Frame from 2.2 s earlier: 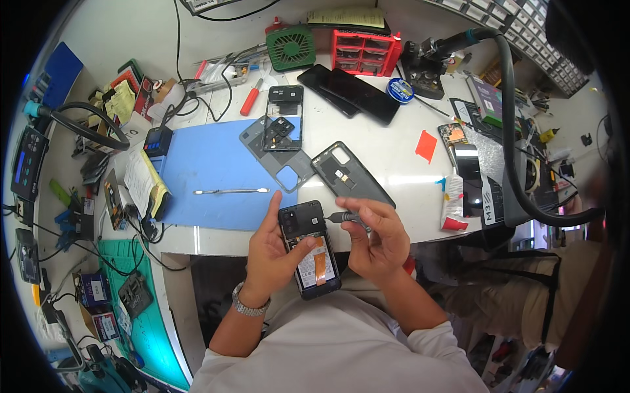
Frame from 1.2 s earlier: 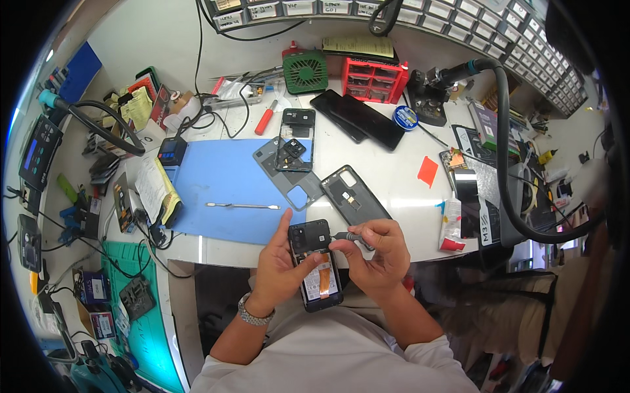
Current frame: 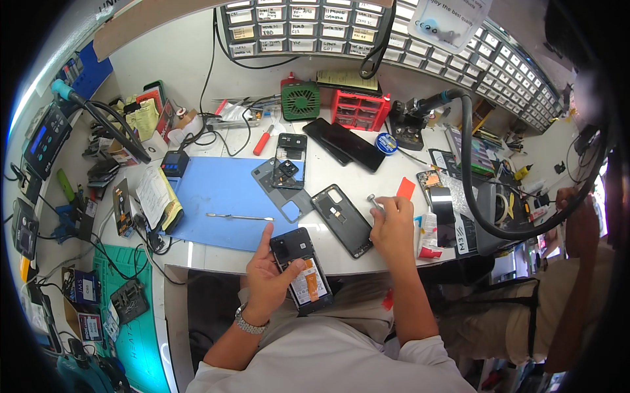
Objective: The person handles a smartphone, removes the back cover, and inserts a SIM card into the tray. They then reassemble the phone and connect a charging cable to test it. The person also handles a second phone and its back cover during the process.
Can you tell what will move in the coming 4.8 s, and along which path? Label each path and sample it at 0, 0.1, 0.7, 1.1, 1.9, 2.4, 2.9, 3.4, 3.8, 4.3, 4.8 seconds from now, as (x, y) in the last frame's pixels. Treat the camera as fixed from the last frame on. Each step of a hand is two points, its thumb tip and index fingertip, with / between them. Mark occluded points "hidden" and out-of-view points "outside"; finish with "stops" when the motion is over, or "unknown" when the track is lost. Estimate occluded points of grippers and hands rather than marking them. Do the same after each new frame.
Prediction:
black smartphone: (301, 271) (295, 269) (281, 278) (282, 275) (273, 259) (259, 261) (253, 277) (259, 294) (265, 299) (238, 288) (222, 275)
black phone back cover: (344, 220) (341, 219) (348, 213) (348, 208) (273, 259) (260, 261) (254, 277) (260, 296) (266, 301) (240, 289) hidden
left hand: (302, 262)/(273, 223) (291, 260)/(261, 226) (242, 255)/(262, 230) (244, 253)/(282, 239) (248, 237)/(276, 224) (243, 251)/(255, 225) (212, 270)/(241, 243) (228, 277)/(241, 278) (248, 282)/(260, 280) (184, 288)/(208, 259) (204, 278)/(196, 265)
right hand: (377, 209)/(380, 200) (372, 220)/(377, 216) (365, 224)/(369, 215) (364, 231)/(363, 216) (284, 316)/(285, 283) (304, 281)/(299, 282) (299, 284)/(294, 288) (274, 304)/(276, 292) (273, 299)/(280, 294) (257, 277)/(257, 262) (247, 285)/(238, 267)

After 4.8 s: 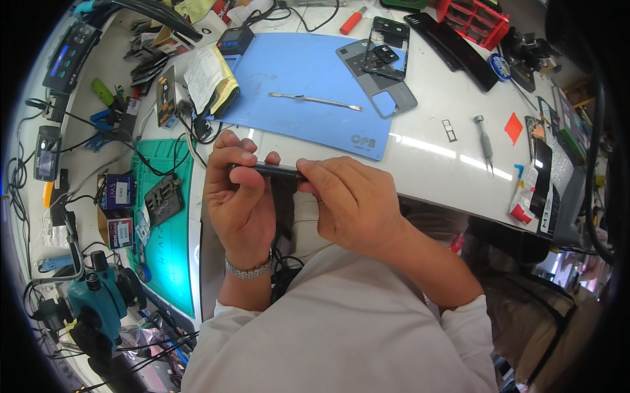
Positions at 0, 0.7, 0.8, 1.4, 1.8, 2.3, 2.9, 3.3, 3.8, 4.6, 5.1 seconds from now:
black smartphone: (279, 173) (256, 202) (261, 205) (276, 197) (246, 220) (254, 192) (250, 188) (188, 229) (262, 247) (244, 210) (273, 175)
gray multi-plug charging cable: hidden hidden hidden (208, 170) (208, 170) (208, 170) (208, 170) (245, 192) (198, 237) (474, 212) (539, 246)
left hand: (249, 175)/(242, 156) (277, 209)/(220, 152) (285, 202)/(231, 154) (289, 192)/(246, 155) (284, 229)/(275, 195) (268, 194)/(257, 182) (268, 195)/(260, 179) (183, 233)/(184, 175) (268, 265)/(276, 221) (260, 219)/(262, 187) (212, 157)/(274, 114)
right hand: (310, 191)/(304, 164) (319, 197)/(301, 184) (316, 204)/(302, 193) (330, 205)/(326, 200) (307, 218)/(304, 203) (311, 220)/(305, 201) (302, 213)/(298, 187) (283, 200)/(284, 194) (289, 226)/(281, 205) (491, 268)/(500, 255) (450, 223)/(431, 209)

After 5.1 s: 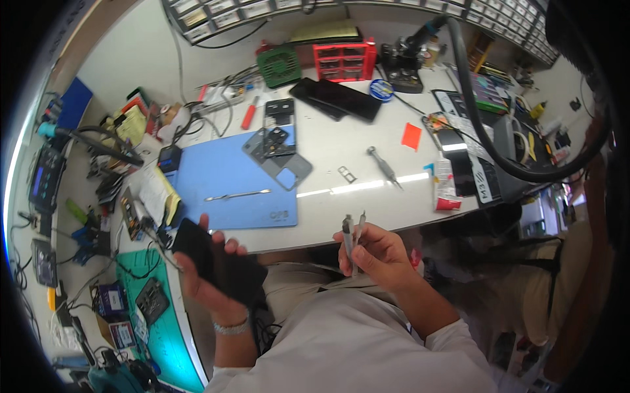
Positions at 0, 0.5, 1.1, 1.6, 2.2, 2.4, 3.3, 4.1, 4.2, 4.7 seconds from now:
black smartphone: (219, 262) (226, 252) (234, 239) (234, 240) (233, 244) (233, 243) (277, 249) (287, 251) (281, 251) (277, 248)
SIM card tray: (346, 174) (346, 174) (346, 174) (346, 174) (346, 174) (346, 174) (343, 177) (291, 235) (282, 234) (273, 228)
gray multi-plug charging cable: (350, 246) (278, 262) (281, 271) (288, 271) (286, 270) (286, 270) (305, 298) (299, 302) (297, 303) (291, 294)
right hand: (358, 250)/(341, 246) (297, 256)/(292, 265) (294, 254)/(292, 277) (297, 250)/(295, 276) (296, 253)/(300, 278) (295, 254)/(299, 278) (350, 183)/(351, 178) (307, 221)/(309, 210) (323, 196)/(324, 183) (330, 247)/(320, 232)

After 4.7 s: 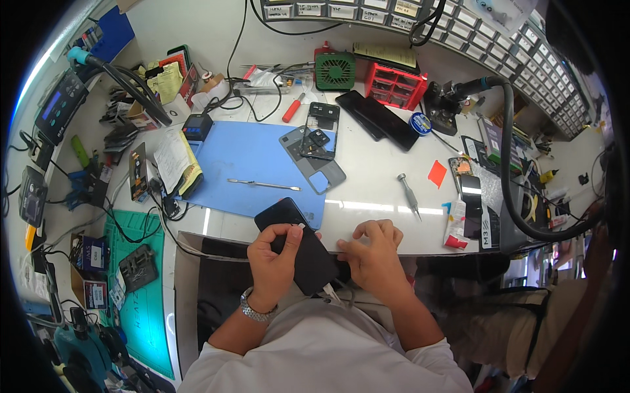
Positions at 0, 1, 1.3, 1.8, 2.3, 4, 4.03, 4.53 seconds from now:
black smartphone: (297, 247) (313, 253) (314, 254) (315, 256) (311, 251) (315, 256) (313, 256) (345, 269)
SIM card tray: (299, 226) (325, 240) (327, 242) (328, 243) (316, 232) (341, 224) (343, 224) hidden
gray multi-plug charging cable: (332, 295) (342, 299) (343, 301) (344, 302) (341, 299) (333, 305) (330, 304) (336, 293)
left hand: (299, 229)/(303, 232) (325, 243)/(320, 241) (328, 246)/(322, 244) (331, 246)/(324, 246) (316, 237)/(314, 233) (325, 252)/(328, 244) (326, 255)/(330, 246) (325, 279)/(339, 268)
right hand: (344, 256)/(339, 241) (333, 238)/(333, 230) (330, 242)/(330, 230) (328, 242)/(328, 238) (323, 240)/(323, 233) (340, 226)/(338, 225) (345, 225)/(343, 223) (349, 265)/(341, 245)

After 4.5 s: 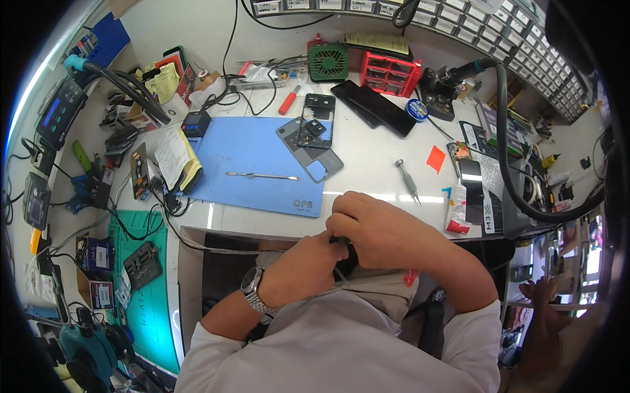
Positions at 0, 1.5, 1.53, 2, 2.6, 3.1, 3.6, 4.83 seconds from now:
black smartphone: (345, 257) hidden hidden (347, 258) (336, 248) (312, 229) (316, 234) (314, 222)
left hand: (325, 268)/(340, 257) (325, 270)/(336, 267) (326, 270)/(336, 269) (336, 267)/(350, 263) (324, 261)/(340, 254) (312, 228)/(286, 186) (295, 220)/(303, 193) (298, 230)/(309, 233)
right hand: (349, 252)/(339, 232) (345, 254)/(341, 243) (346, 255)/(341, 244) (346, 253)/(345, 242) (349, 239)/(335, 215) (303, 284)/(334, 216) (316, 285)/(318, 227) (309, 262)/(340, 210)

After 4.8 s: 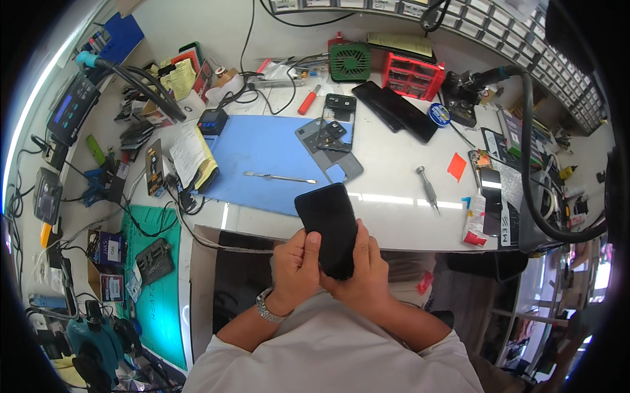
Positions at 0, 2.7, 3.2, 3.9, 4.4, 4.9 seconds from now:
black smartphone: (329, 229) (348, 236) (350, 235) (354, 227) (337, 230) (333, 244)
gray multi-plug charging cable: hidden (337, 290) (341, 288) (344, 282) (340, 289) (351, 301)
right hand: (322, 268)/(356, 218) (346, 265)/(358, 241) (348, 266)/(360, 240) (352, 256)/(364, 232) (346, 254)/(352, 234) (350, 256)/(345, 244)

